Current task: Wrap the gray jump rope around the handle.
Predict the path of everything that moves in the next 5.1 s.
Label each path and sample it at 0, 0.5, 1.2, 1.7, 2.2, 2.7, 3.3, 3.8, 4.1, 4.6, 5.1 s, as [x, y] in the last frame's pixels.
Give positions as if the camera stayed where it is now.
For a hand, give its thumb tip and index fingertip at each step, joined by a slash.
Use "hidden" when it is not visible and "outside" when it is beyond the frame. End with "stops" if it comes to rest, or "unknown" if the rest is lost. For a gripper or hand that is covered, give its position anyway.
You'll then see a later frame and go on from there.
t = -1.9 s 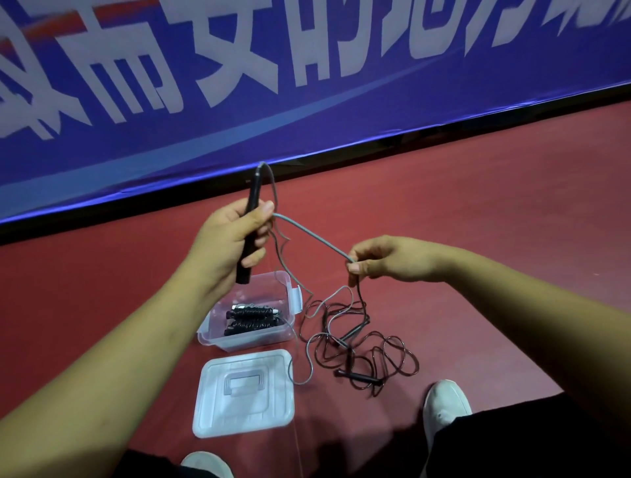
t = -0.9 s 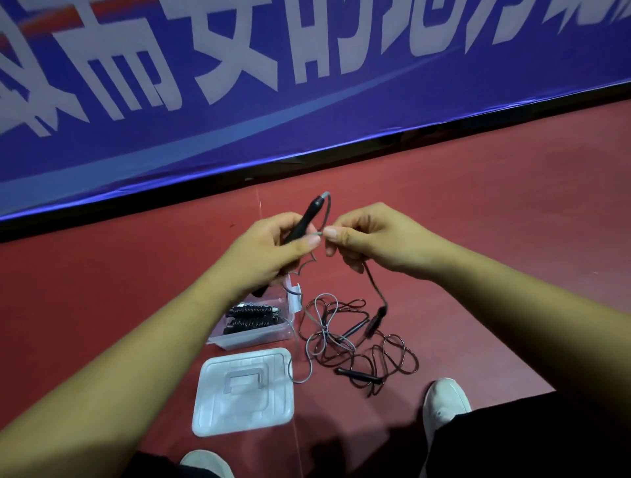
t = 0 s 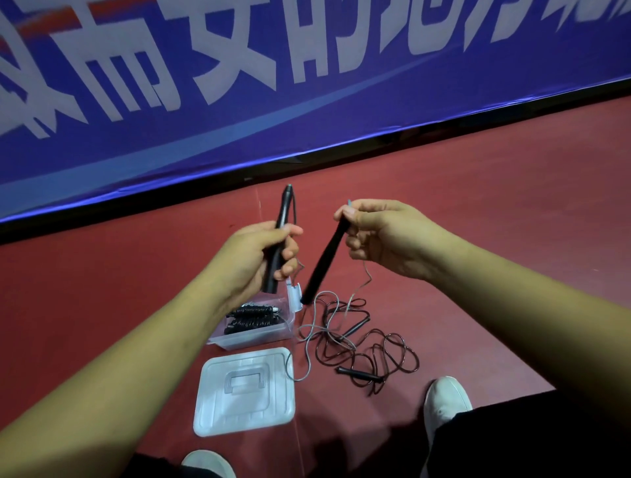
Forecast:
gray jump rope with black handles: [279, 237] [316, 268] [310, 269] [314, 256] [295, 212] [242, 203] [237, 204] [241, 210] [294, 236] [300, 262] [345, 307]
left hand: [290, 229]/[304, 233] [326, 256]/[343, 251] [329, 276]/[334, 286] [330, 276]/[330, 281] [317, 232]/[316, 232] [275, 212]/[271, 205] [262, 189]/[273, 181] [263, 226]/[265, 216] [304, 259]/[313, 255] [319, 286]/[306, 283] [352, 330]/[340, 328]
right hand: [340, 213]/[335, 220] [341, 211]/[345, 228] [344, 232]/[353, 231] [351, 213]/[356, 216] [357, 202]/[348, 218] [319, 243]/[310, 260] [293, 285]/[285, 307] [311, 273]/[317, 282] [345, 224]/[350, 232] [372, 226]/[376, 232] [373, 241]/[372, 243]

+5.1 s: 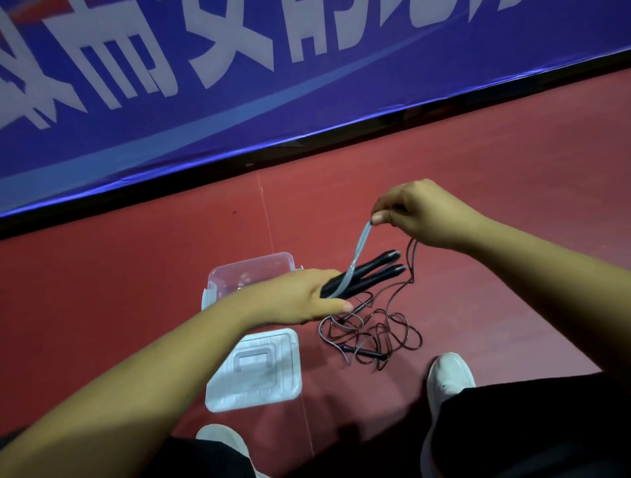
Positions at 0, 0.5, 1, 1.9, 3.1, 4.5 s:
gray jump rope with black handles: [345, 283] [316, 229] [276, 216] [350, 285] [283, 232] [264, 200]
left hand: [352, 305]/[339, 302] [331, 247]/[330, 215] [291, 226]/[274, 224] [357, 302]/[345, 293] [283, 243]/[274, 228] [281, 202]/[268, 202]
right hand: [372, 217]/[371, 220] [375, 253]/[372, 269] [370, 232]/[367, 246] [351, 216]/[357, 215] [336, 250]/[350, 253] [347, 240]/[349, 246]

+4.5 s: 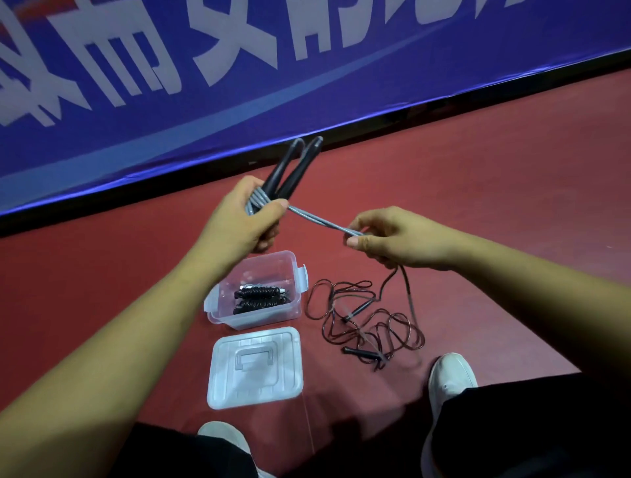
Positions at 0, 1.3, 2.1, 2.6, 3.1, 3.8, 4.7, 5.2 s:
gray jump rope with black handles: [266, 199] [326, 262] [224, 192] [296, 264] [329, 284] [281, 229] [317, 288] [292, 241]
left hand: [284, 201]/[270, 200] [338, 280]/[344, 266] [245, 202]/[231, 200] [308, 275]/[296, 270] [344, 303]/[347, 290] [287, 215]/[287, 218] [325, 305]/[313, 296] [300, 226]/[315, 211]
right hand: [349, 240]/[351, 245] [352, 222]/[353, 223] [341, 233]/[342, 245] [339, 220]/[343, 226] [358, 207]/[364, 210] [350, 247]/[361, 253] [341, 244]/[346, 235] [344, 232]/[341, 242]

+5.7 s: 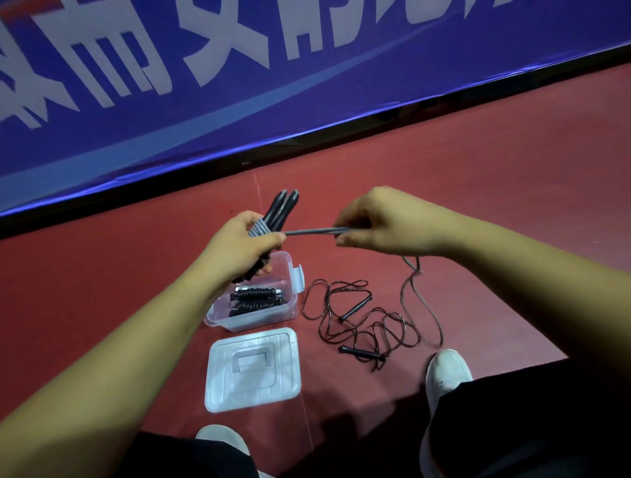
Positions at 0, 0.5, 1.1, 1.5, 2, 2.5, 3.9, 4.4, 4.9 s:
gray jump rope with black handles: [262, 229] [309, 267] [295, 252] [271, 232] [275, 236] [310, 279] [291, 248] [320, 274] [283, 244]
left hand: [283, 235]/[273, 231] [336, 278]/[307, 273] [306, 235]/[311, 230] [284, 211]/[282, 206] [294, 246]/[282, 231] [343, 290]/[331, 285] [312, 254]/[299, 247] [355, 279]/[341, 285] [286, 211]/[313, 222]
right hand: [335, 238]/[339, 241] [329, 218]/[328, 222] [344, 223]/[342, 234] [341, 231]/[340, 243] [331, 242]/[338, 247] [326, 237]/[332, 237] [340, 247]/[347, 248] [332, 231]/[345, 236] [354, 223]/[355, 236]

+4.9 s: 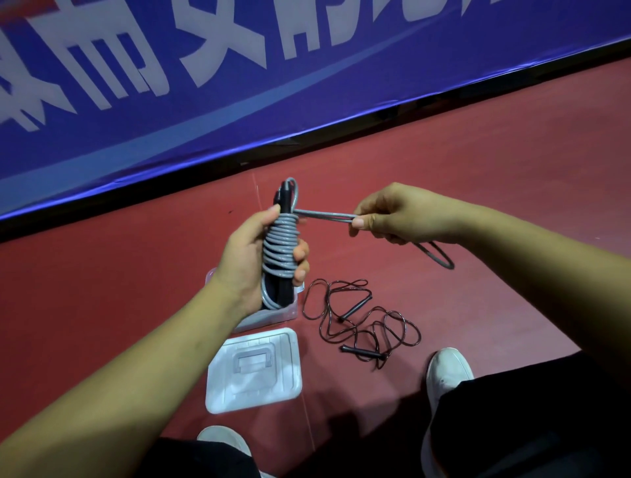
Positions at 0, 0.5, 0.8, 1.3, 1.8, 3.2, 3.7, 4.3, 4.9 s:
gray jump rope with black handles: [281, 244] [272, 244] [274, 252] [320, 284] [293, 255] [309, 268] [303, 275] [281, 246] [287, 252]
left hand: [283, 212]/[311, 223] [275, 213]/[296, 221] [294, 231]/[298, 226] [354, 296]/[314, 292] [303, 216]/[315, 221] [335, 282]/[333, 263] [322, 238]/[326, 244] [278, 196]/[295, 213] [288, 199]/[304, 206]
right hand: [352, 223]/[353, 236] [361, 214]/[365, 225] [341, 229]/[349, 240] [328, 240]/[334, 245] [334, 218]/[334, 235] [335, 253]/[343, 261] [326, 227]/[340, 224] [333, 199]/[322, 190] [326, 202]/[322, 190]

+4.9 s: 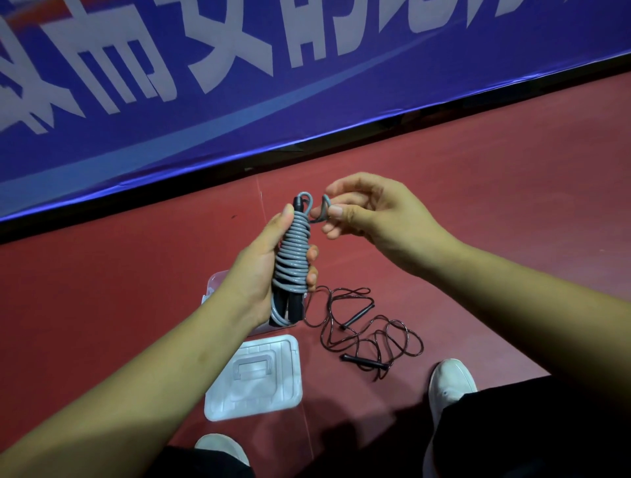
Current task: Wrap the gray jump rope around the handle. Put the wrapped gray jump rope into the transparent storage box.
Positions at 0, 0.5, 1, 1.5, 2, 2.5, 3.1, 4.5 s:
gray jump rope with black handles: [293, 260] [301, 271] [307, 273] [305, 268] [301, 279] [297, 255] [257, 281] [258, 295]
left hand: [295, 208]/[310, 215] [315, 230]/[316, 226] [323, 228]/[328, 230] [320, 224]/[326, 223] [329, 249]/[322, 246] [279, 255]/[276, 249] [246, 285]/[247, 275] [343, 354]/[347, 354]
right hand: [333, 212]/[328, 199] [330, 223]/[331, 229] [333, 221]/[323, 215] [326, 208]/[328, 221] [345, 213]/[344, 222] [333, 224]/[338, 229] [278, 286]/[286, 281] [386, 362]/[386, 352]

